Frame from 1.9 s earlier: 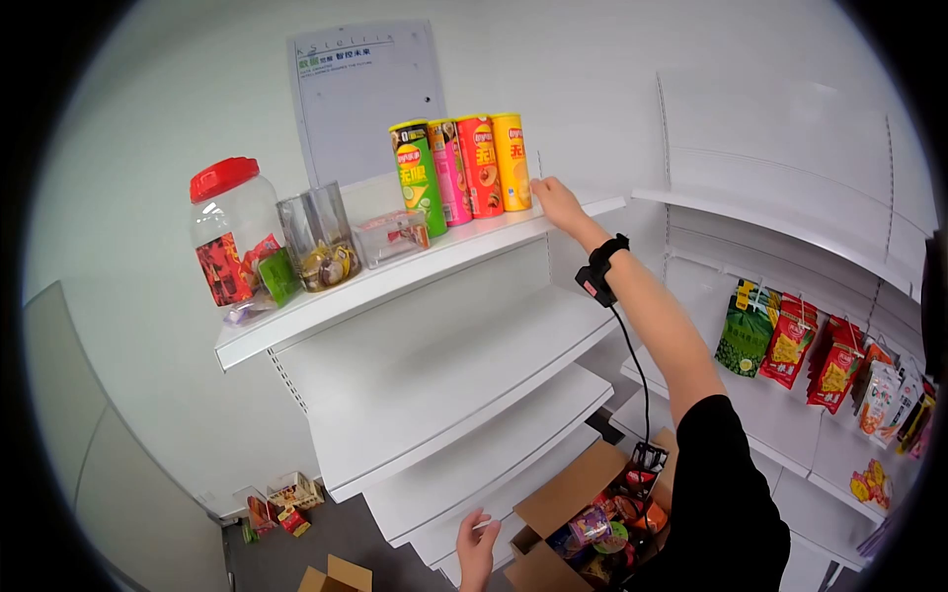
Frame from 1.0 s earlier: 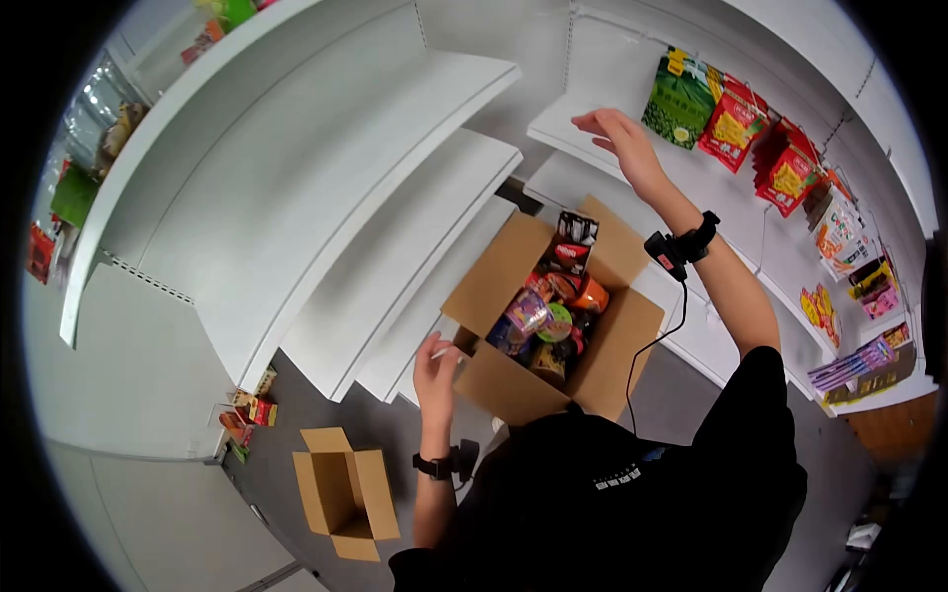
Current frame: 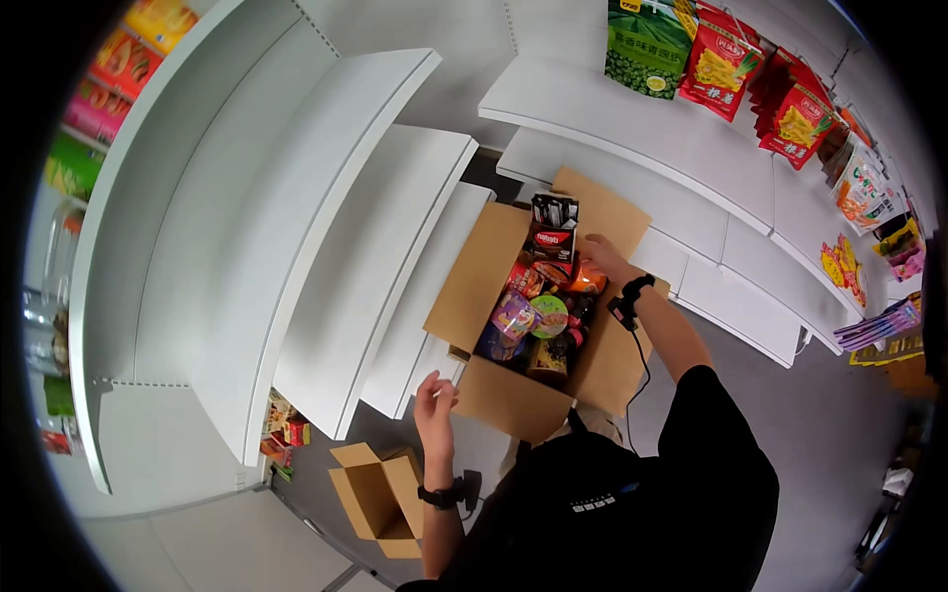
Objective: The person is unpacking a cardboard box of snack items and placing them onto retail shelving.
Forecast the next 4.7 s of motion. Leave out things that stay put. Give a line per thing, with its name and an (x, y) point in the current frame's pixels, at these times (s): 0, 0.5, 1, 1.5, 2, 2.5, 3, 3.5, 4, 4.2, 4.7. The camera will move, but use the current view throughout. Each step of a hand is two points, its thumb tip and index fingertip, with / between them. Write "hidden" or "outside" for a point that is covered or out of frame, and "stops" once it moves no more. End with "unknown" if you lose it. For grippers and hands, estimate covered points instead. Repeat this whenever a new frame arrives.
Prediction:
brown Nabati wafer box: (552, 231) (552, 221) (567, 242) (433, 267) (360, 292) (331, 254) (262, 114) hidden hidden hidden hidden
left hand: (447, 387)/(438, 373) (440, 400)/(431, 394) (438, 408)/(431, 396) (455, 370)/(402, 338) (407, 358)/(380, 329) (373, 346)/(344, 304) (338, 322)/(293, 272) (339, 374)/(292, 321) (331, 388)/(296, 353) (325, 396)/(294, 364) (325, 391)/(300, 361)
right hand: (581, 246)/(582, 238) (550, 241)/(556, 230) (572, 255)/(577, 250) (477, 269)/(480, 258) (418, 291)/(399, 236) (395, 306)/(364, 222) (334, 161)/(330, 82) unknown

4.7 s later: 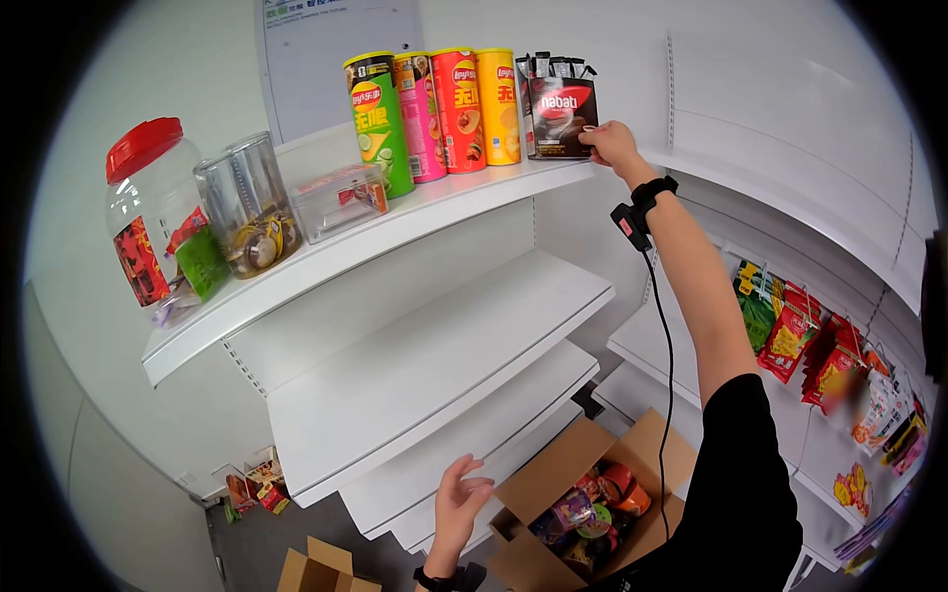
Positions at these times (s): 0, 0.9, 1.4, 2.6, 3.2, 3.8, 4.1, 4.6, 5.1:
brown Nabati wafer box: (560, 112) (546, 138) stops
right hand: (580, 134)/(590, 145) (583, 159)/(584, 156) (594, 153)/(592, 152) (640, 212)/(627, 213) (696, 426)/(687, 421) (653, 520)/(649, 520) (621, 542)/(615, 545) (603, 541)/(597, 549) (608, 535)/(600, 541)

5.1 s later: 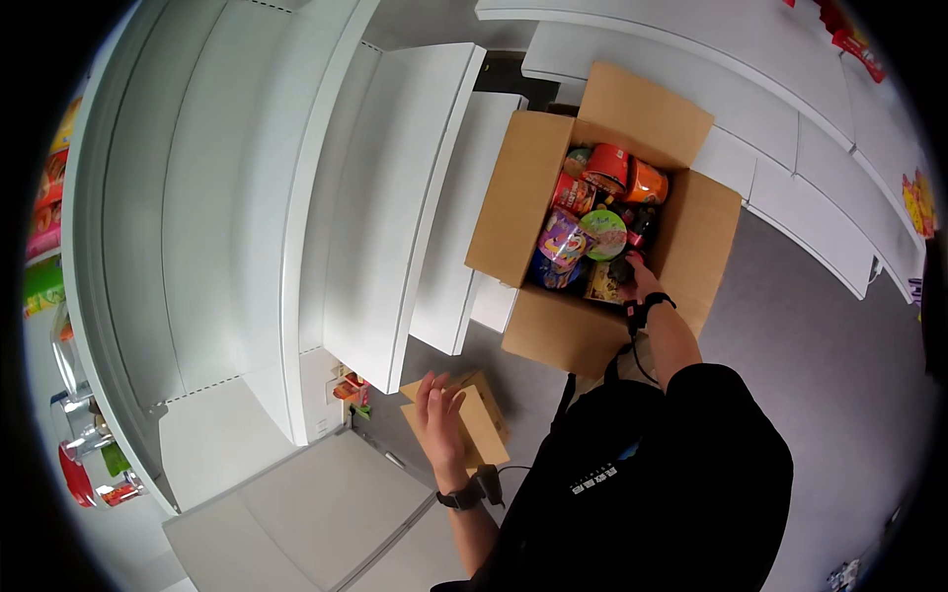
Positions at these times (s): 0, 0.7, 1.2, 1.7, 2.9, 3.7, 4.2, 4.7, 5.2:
small cola bottle with yellow cap: (624, 271) (554, 263) (259, 345) hidden hidden hidden hidden hidden hidden
left hand: (433, 394)/(433, 374) (442, 388)/(443, 363) (425, 410)/(426, 388) (415, 424)/(418, 402) (427, 415)/(429, 396) (445, 398)/(451, 381) (453, 385)/(460, 369) (469, 368)/(474, 352) (495, 342)/(497, 330)
right hand: (626, 253)/(621, 261) (573, 267)/(566, 260) (318, 351)/(292, 284) unknown

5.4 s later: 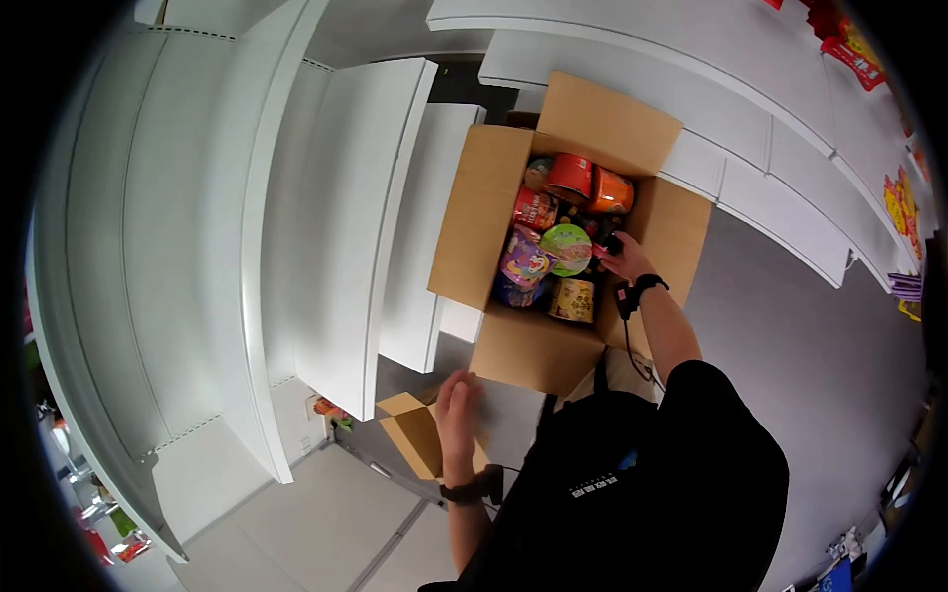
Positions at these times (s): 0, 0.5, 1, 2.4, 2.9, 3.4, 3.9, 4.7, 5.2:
small cola bottle with yellow cap: (607, 244) (598, 235) (600, 243) (469, 306) (393, 420) (367, 447) (335, 444) (155, 484) hidden
left hand: (457, 385)/(463, 372) (471, 395)/(475, 385) (459, 408)/(463, 395) (413, 431)/(418, 403) (422, 476)/(397, 430) (403, 501)/(351, 454) (372, 479)/(317, 456) (363, 490)/(299, 468) (347, 497)/(298, 479)
right hand: (617, 230)/(613, 233) (598, 244)/(594, 224) (600, 230)/(609, 226) (533, 315)/(498, 313) (433, 430)/(410, 432) (394, 451)/(402, 482) (368, 487)/(341, 437) (188, 509)/(151, 475) unknown

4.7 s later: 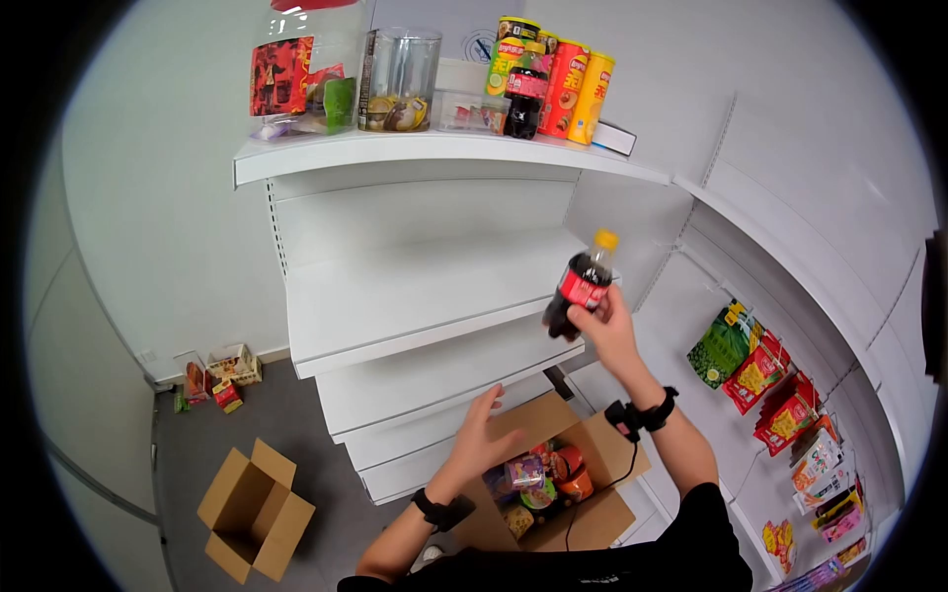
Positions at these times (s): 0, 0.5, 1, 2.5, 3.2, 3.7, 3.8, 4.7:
small cola bottle with yellow cap: (582, 286) (597, 139) (577, 101) (550, 112) (550, 112) (550, 112) (550, 112) hidden
left hand: (520, 434)/(500, 385) (495, 429)/(470, 388) (483, 438)/(458, 399) (489, 451)/(474, 421) (505, 459)/(496, 437) (491, 468)/(486, 452) (489, 470)/(485, 455) (510, 472)/(505, 462)
right hand: (573, 308)/(581, 284) (588, 148)/(596, 140) (564, 109)/(575, 104) (601, 214)/(590, 211) (620, 463)/(612, 459) (623, 485)/(615, 481) (619, 488)/(612, 485) (575, 514)/(559, 518)

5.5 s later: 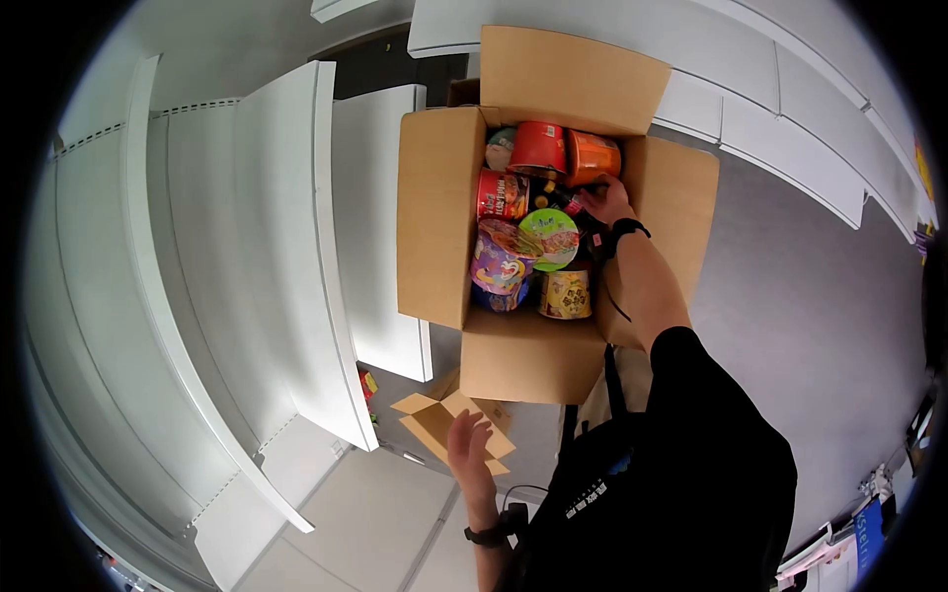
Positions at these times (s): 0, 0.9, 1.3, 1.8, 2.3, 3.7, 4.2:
small cola bottle with yellow cap: (567, 201) (577, 205) (619, 238) (562, 368) (409, 556) (323, 584) (309, 587)
left hand: (480, 431)/(470, 413) (480, 437)/(472, 419) (450, 456)/(445, 436) (434, 477)/(426, 454) (442, 512)/(382, 484) (355, 583)/(359, 543) outside/(351, 556)
right hand: (600, 176)/(596, 177) (597, 191)/(596, 193) (628, 223)/(627, 232) (607, 344)/(610, 334) (430, 553)/(432, 542) outside/(297, 590) outside/(302, 582)

